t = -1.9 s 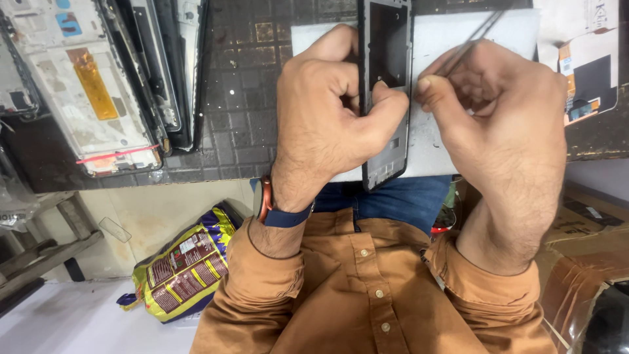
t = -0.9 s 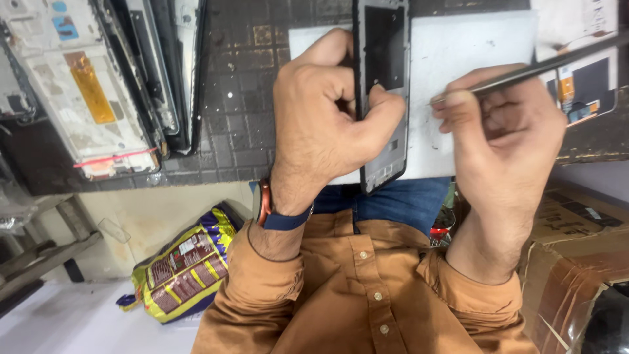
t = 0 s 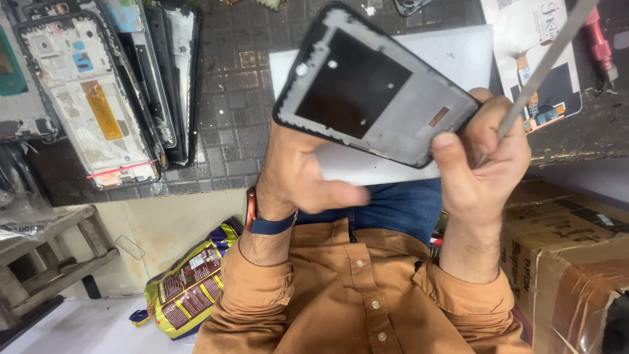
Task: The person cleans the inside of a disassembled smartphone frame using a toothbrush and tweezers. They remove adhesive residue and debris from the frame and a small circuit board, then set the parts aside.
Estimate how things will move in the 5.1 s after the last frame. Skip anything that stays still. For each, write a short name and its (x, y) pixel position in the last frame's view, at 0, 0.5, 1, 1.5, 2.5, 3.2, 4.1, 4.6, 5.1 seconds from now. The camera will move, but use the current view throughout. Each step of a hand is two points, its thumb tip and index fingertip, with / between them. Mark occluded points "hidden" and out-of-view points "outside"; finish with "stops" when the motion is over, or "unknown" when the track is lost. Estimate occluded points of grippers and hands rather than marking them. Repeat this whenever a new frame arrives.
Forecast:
gray phone frame with black patch: (378, 90) (381, 145) (411, 85) (403, 88) (399, 76) stops
metal tweezers: (543, 69) (519, 58) (554, 100) (551, 106) (548, 98) (545, 99) (536, 100) (522, 101) (470, 122)
left hand: (369, 196)/(369, 130) (291, 167)/(340, 66) (344, 105)/(334, 73) (359, 96)/(338, 82) (371, 93)/(348, 78) (370, 92)/(348, 77) (369, 88)/(345, 78) stops
right hand: (440, 136)/(479, 150) (434, 126)/(472, 151) (529, 120)/(500, 139) (515, 108)/(496, 111) (529, 95)/(524, 94) (526, 94)/(520, 98) (508, 88)/(500, 97) (491, 94)/(486, 97) (432, 118)/(431, 117)

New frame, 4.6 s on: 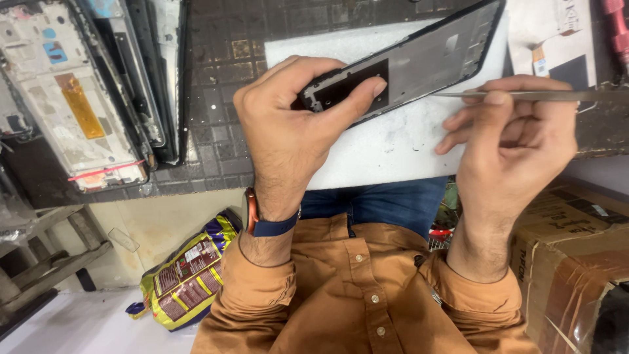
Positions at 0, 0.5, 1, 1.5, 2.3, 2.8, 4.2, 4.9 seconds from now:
gray phone frame with black patch: (403, 67) (398, 67) (396, 67) (394, 66) (394, 66) (394, 66) (310, 51) (307, 49)
metal tweezers: (536, 95) (478, 119) (472, 118) (444, 126) (404, 147) (408, 144) (504, 86) (486, 70)
left hand: (373, 81)/(344, 70) (369, 78)/(342, 68) (368, 82)/(342, 70) (365, 77)/(340, 68) (364, 81)/(339, 72) (363, 79)/(338, 78) (355, 84)/(324, 56) (353, 83)/(321, 54)
right hand: (502, 87)/(496, 90) (437, 113)/(436, 113) (432, 112)/(434, 113) (405, 114)/(399, 115) (367, 143)/(366, 136) (362, 140)/(365, 136) (454, 79)/(460, 72) (441, 70)/(435, 71)

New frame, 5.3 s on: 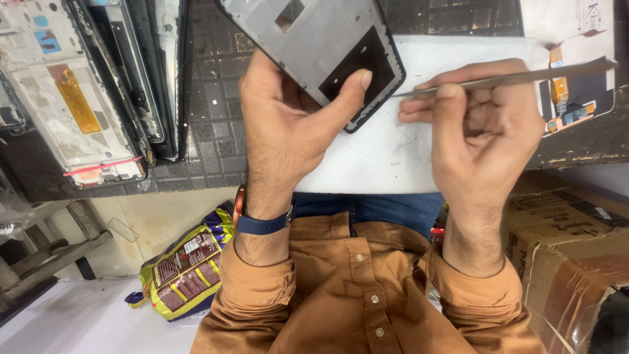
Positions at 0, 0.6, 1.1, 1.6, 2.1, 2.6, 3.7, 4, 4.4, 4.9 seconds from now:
gray phone frame with black patch: (314, 41) (317, 44) (305, 45) (306, 43) (303, 46) (303, 48) (301, 53) (299, 55) (295, 55) (293, 41)
metal tweezers: (503, 81) (503, 97) (487, 111) (474, 120) (466, 124) (462, 126) (446, 122) (410, 129) (359, 139) hidden
left hand: (361, 81)/(327, 49) (358, 80)/(327, 49) (357, 73)/(331, 48) (355, 71)/(335, 56) (355, 73)/(342, 60) (356, 74)/(341, 59) (354, 75)/(337, 66) (352, 78)/(336, 66) (350, 74)/(330, 66) (349, 74)/(329, 61)
right hand: (456, 76)/(453, 73) (453, 80)/(452, 80) (439, 103)/(443, 102) (416, 111)/(423, 107) (410, 120)/(418, 111) (408, 119)/(411, 115) (399, 131)/(395, 130) (410, 138)/(401, 132) (368, 137)/(368, 127) (519, 128)/(511, 137)

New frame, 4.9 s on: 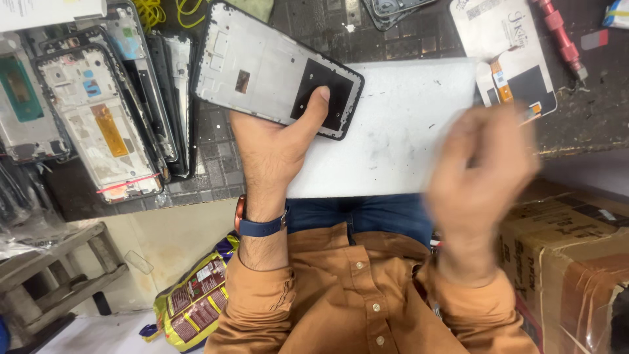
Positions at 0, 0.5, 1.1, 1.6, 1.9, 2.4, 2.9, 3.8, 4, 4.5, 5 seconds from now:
gray phone frame with black patch: (278, 73) (281, 75) (357, 74) (354, 73) (352, 72) (350, 72) (374, 101) (371, 104) (365, 96) (347, 79) (294, 103)
white and orange toothbrush: hidden hidden hidden hidden hidden (603, 80) (480, 151) (492, 134) (433, 170) (485, 153) (420, 177)
small black plastic piece: hidden hidden hidden hidden (588, 35) (515, 74) stops
left hand: (324, 95)/(308, 86) (324, 105)/(311, 93) (338, 108)/(321, 68) (335, 94)/(322, 65) (333, 94)/(320, 65) (332, 92)/(319, 59) (350, 122)/(345, 92) (348, 118)/(342, 87) (346, 113)/(338, 81) (330, 114)/(313, 91) (315, 130)/(295, 95)

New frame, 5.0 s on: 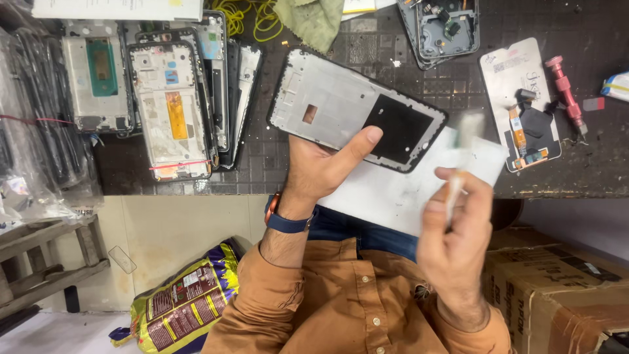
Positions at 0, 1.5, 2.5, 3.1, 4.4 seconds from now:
gray phone frame with black patch: (356, 110) (403, 120) (400, 111) stops
white and orange toothbrush: (454, 187) (506, 102) (443, 202) (404, 203) (356, 221)
white foam pad: (413, 175) (406, 134) (405, 126) stops
left hand: (370, 135)/(358, 104) (394, 131)/(360, 106) (388, 118)/(368, 83) (371, 102)/(364, 84) (368, 103)/(362, 88)
right hand: (434, 194)/(446, 177) (485, 120)/(499, 109) (428, 226)/(443, 188) (422, 222)/(421, 175) (391, 249)/(384, 202)

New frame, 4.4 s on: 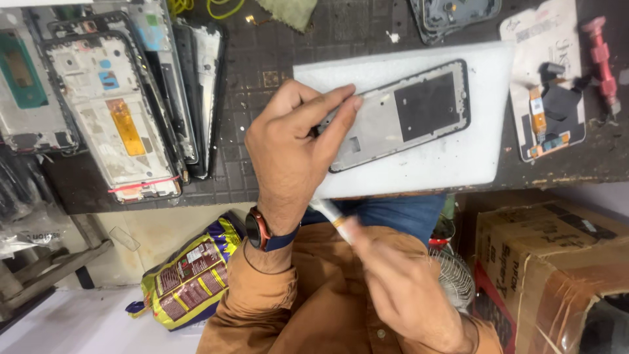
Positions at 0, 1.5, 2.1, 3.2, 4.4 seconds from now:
gray phone frame with black patch: (391, 116) (302, 81) (364, 75) stops
white and orange toothbrush: (346, 232) (447, 206) (427, 185) (420, 193) (435, 202)
left hand: (354, 102)/(345, 83) (359, 136)/(329, 107) (398, 110)/(376, 99) (394, 108)/(369, 97) (412, 158)/(367, 90)
right hand: (386, 260)/(378, 211) (444, 237)/(462, 189) (428, 225)/(441, 181) (412, 239)/(422, 189) (455, 239)/(444, 189)

